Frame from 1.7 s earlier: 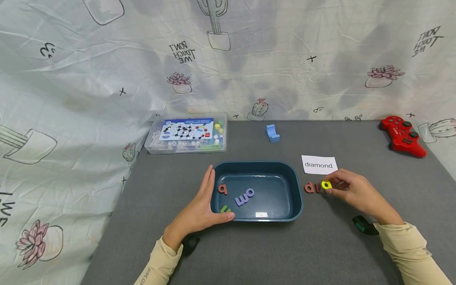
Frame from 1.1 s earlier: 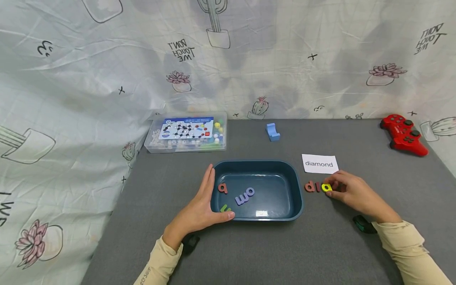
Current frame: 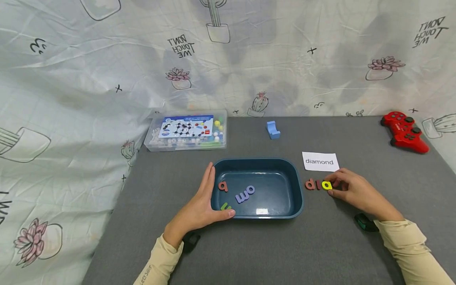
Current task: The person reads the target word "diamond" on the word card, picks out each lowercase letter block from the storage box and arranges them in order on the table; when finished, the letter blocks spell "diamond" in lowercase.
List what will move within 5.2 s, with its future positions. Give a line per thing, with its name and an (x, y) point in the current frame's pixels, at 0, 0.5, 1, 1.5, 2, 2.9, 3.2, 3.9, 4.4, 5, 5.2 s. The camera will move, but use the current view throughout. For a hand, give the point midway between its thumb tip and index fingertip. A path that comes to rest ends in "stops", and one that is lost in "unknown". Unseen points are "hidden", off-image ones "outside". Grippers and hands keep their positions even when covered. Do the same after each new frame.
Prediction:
right hand: (326, 188) (312, 186) (311, 188) (311, 187) (313, 184) (301, 136) (275, 139) (235, 168) (231, 190) (236, 198) (236, 198)

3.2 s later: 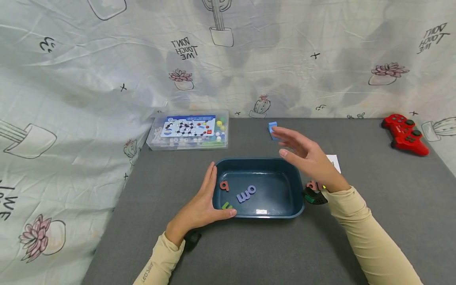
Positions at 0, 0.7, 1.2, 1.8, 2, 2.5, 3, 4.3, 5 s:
purple letter m block: (243, 197) (243, 197) (243, 197) (244, 195) (243, 196) (239, 190) (235, 185) (253, 177) (281, 173)
right hand: (276, 141) (236, 169) (232, 190) (237, 198) (237, 198) (231, 193) (228, 185) (249, 180) (276, 177)

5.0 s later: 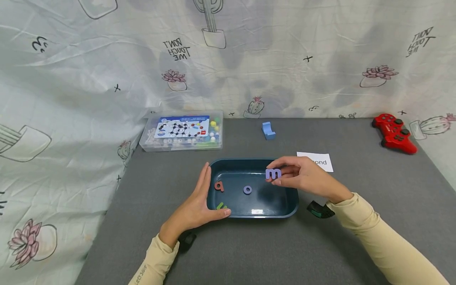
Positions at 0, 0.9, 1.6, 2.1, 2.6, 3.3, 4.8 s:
purple letter m block: (274, 174) (296, 176) (314, 180) (330, 182) (337, 183) stops
right hand: (269, 179) (292, 179) (311, 181) (327, 184) (335, 185) stops

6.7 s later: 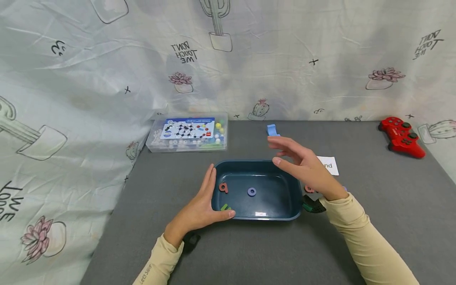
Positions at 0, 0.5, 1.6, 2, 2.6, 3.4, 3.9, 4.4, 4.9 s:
purple letter o block: (252, 192) (252, 192) (252, 192) (252, 192) (252, 190) (249, 187) (252, 183) (265, 180) (279, 178)
right hand: (270, 151) (249, 159) (240, 187) (242, 194) (247, 197) (243, 192) (248, 187) (261, 184) (275, 182)

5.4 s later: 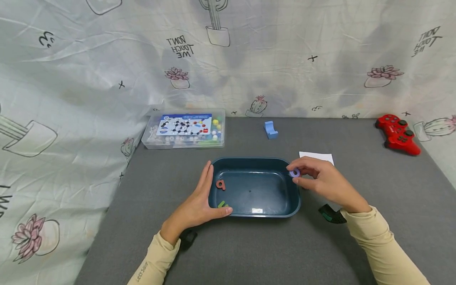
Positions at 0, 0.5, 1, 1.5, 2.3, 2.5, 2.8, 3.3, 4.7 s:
purple letter o block: (294, 173) (311, 175) (327, 180) (341, 182) (352, 185) (352, 187) (350, 189) stops
right hand: (289, 176) (306, 177) (323, 182) (337, 183) (349, 187) (349, 190) (347, 191) (346, 189) (330, 155)

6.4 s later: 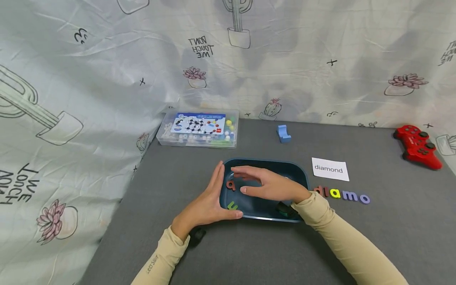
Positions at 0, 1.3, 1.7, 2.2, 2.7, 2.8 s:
green letter n block: (232, 206) (237, 206) (237, 194) (247, 186) (259, 179) (262, 179)
right hand: (234, 180) (233, 214) (231, 199) (241, 191) (253, 184) (256, 185)

